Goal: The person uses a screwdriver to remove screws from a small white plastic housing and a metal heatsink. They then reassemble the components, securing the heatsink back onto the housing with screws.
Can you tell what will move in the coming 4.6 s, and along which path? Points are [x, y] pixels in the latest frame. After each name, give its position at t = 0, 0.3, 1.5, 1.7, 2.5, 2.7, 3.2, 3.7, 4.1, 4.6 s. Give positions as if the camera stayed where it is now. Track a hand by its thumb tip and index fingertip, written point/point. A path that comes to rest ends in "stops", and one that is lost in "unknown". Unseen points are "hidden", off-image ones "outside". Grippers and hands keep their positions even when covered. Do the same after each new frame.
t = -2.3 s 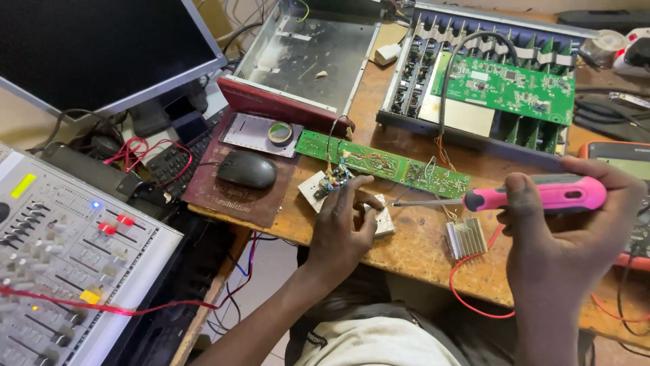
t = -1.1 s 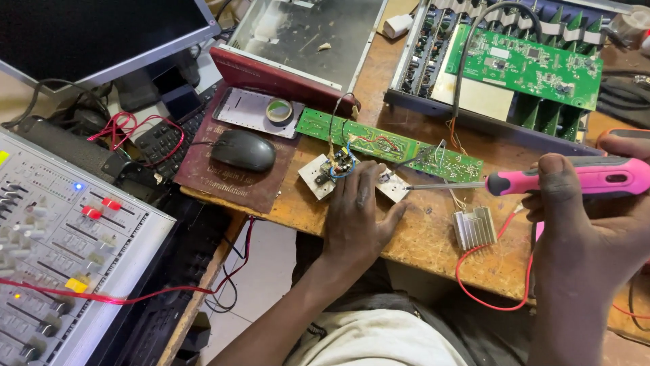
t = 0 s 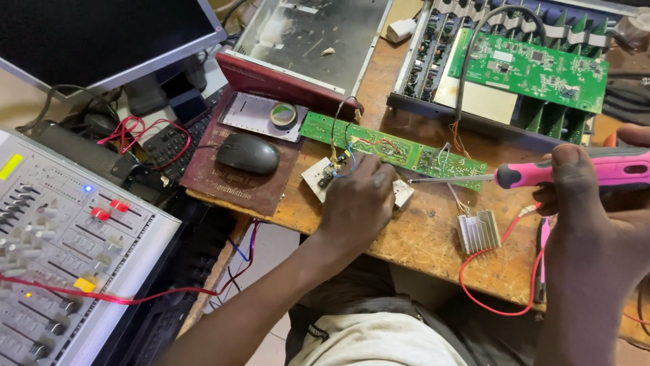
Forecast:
pink-handled screwdriver: [533, 175] [537, 175] [496, 173] [484, 168] [462, 143] [453, 145] [444, 146] [432, 147] [417, 150] [411, 139]
small heatsink with black transistor: [400, 193] [400, 193] [386, 190] stops
left hand: [378, 184]/[385, 188] [374, 187]/[390, 186] [374, 164]/[393, 179] [381, 163]/[397, 177] [377, 161]/[388, 178] [378, 164]/[387, 178] [371, 161]/[378, 180] [378, 160]/[380, 179] stops
right hand: [569, 147]/[614, 133] [567, 148]/[618, 138] [509, 145]/[567, 137] [494, 144]/[551, 130] [470, 113]/[524, 91] [460, 117]/[514, 94] [433, 131]/[481, 107] [421, 133]/[469, 108] [397, 147]/[441, 116] [396, 115]/[423, 93]

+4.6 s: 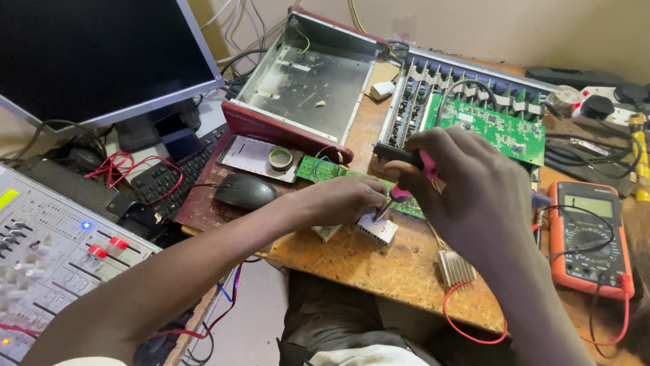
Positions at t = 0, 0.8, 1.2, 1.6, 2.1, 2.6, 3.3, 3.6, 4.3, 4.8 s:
pink-handled screwdriver: [406, 187] [396, 190] [396, 187] [408, 191] [409, 200] [409, 201] [405, 188] [404, 196] stops
left hand: [369, 202]/[370, 217] [369, 238]/[389, 211] [369, 234]/[374, 220] [358, 212]/[391, 199] [388, 248]/[386, 207] [373, 229]/[381, 222] [372, 231]/[379, 222] [372, 230]/[381, 222] [371, 237]/[386, 223] [370, 238]/[385, 225]
right hand: [395, 168]/[414, 152] [401, 196]/[386, 158] [363, 174]/[399, 158] [421, 174]/[422, 156] [403, 186]/[400, 157] [431, 199]/[399, 155] [394, 168]/[411, 151] [410, 194]/[397, 164] [394, 200]/[399, 160] [405, 213]/[395, 173]

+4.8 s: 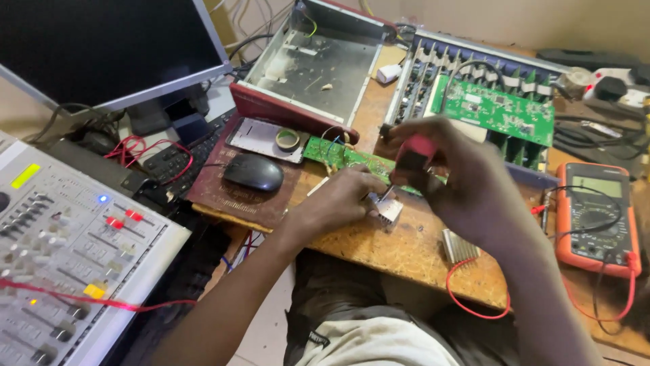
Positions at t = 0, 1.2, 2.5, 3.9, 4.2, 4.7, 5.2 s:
pink-handled screwdriver: [404, 169] [422, 188] [423, 178] [418, 164] [508, 185] [519, 281] [520, 278]
small heatsink with black transistor: [387, 209] [388, 210] [386, 210] [377, 204] [388, 210] [402, 218] [403, 218]
left hand: [372, 214]/[387, 202] [374, 206]/[387, 203] [372, 210]/[389, 201] [374, 211]/[371, 210] [381, 223]/[393, 196] [398, 232]/[406, 206] [416, 238]/[396, 197]
right hand: [405, 182]/[395, 142] [420, 172]/[391, 149] [414, 157]/[436, 139] [384, 156]/[410, 132] [520, 152]/[535, 137] [480, 216]/[481, 208] [452, 233]/[483, 217]

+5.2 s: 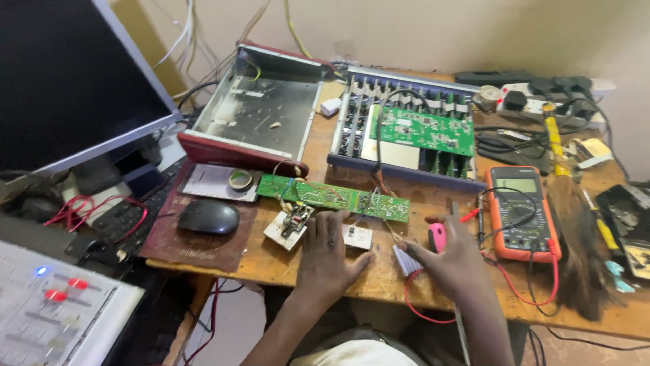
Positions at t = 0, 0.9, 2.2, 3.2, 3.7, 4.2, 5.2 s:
pink-handled screwdriver: [450, 277] [437, 235] [420, 198] stops
small heatsink with black transistor: [356, 238] [356, 218] [355, 219] [366, 217] [387, 222] [397, 224] [393, 220]
left hand: [372, 254]/[348, 218] [337, 216]/[349, 202] [341, 217]/[341, 209] [348, 219]/[352, 207] [373, 227]/[377, 226] [394, 216]/[393, 227] [374, 224]/[375, 240]
right hand: [401, 245]/[427, 225] [426, 198]/[434, 184] [356, 242]/[368, 216] [371, 235]/[373, 208] [402, 220]/[389, 204] [405, 217]/[409, 214] [388, 229]/[397, 210]

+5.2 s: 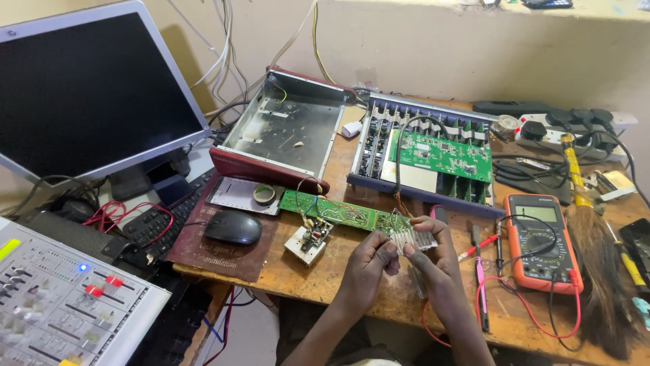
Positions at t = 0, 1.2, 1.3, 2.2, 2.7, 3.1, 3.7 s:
small heatsink with black transistor: [412, 240] [364, 257] [364, 257] [364, 257] hidden hidden hidden
white heatsink block with wired components: [308, 242] [315, 243] [316, 244] [355, 238] [372, 250] [360, 216] [374, 206]
finned metal heatsink with wires: [417, 283] [417, 283] [417, 283] [438, 246] [425, 265] [425, 272] [423, 273]
left hand: [393, 242]/[393, 258] [327, 256]/[305, 225] [329, 259]/[306, 226] [382, 264]/[347, 221] [372, 280]/[371, 229] [367, 244]/[357, 204] [375, 225]/[369, 198]
right hand: [407, 249]/[416, 230] [385, 254]/[388, 231] [409, 244]/[419, 214] [429, 244]/[428, 228] [410, 275]/[415, 244] [414, 278]/[416, 248] [410, 264]/[419, 238]

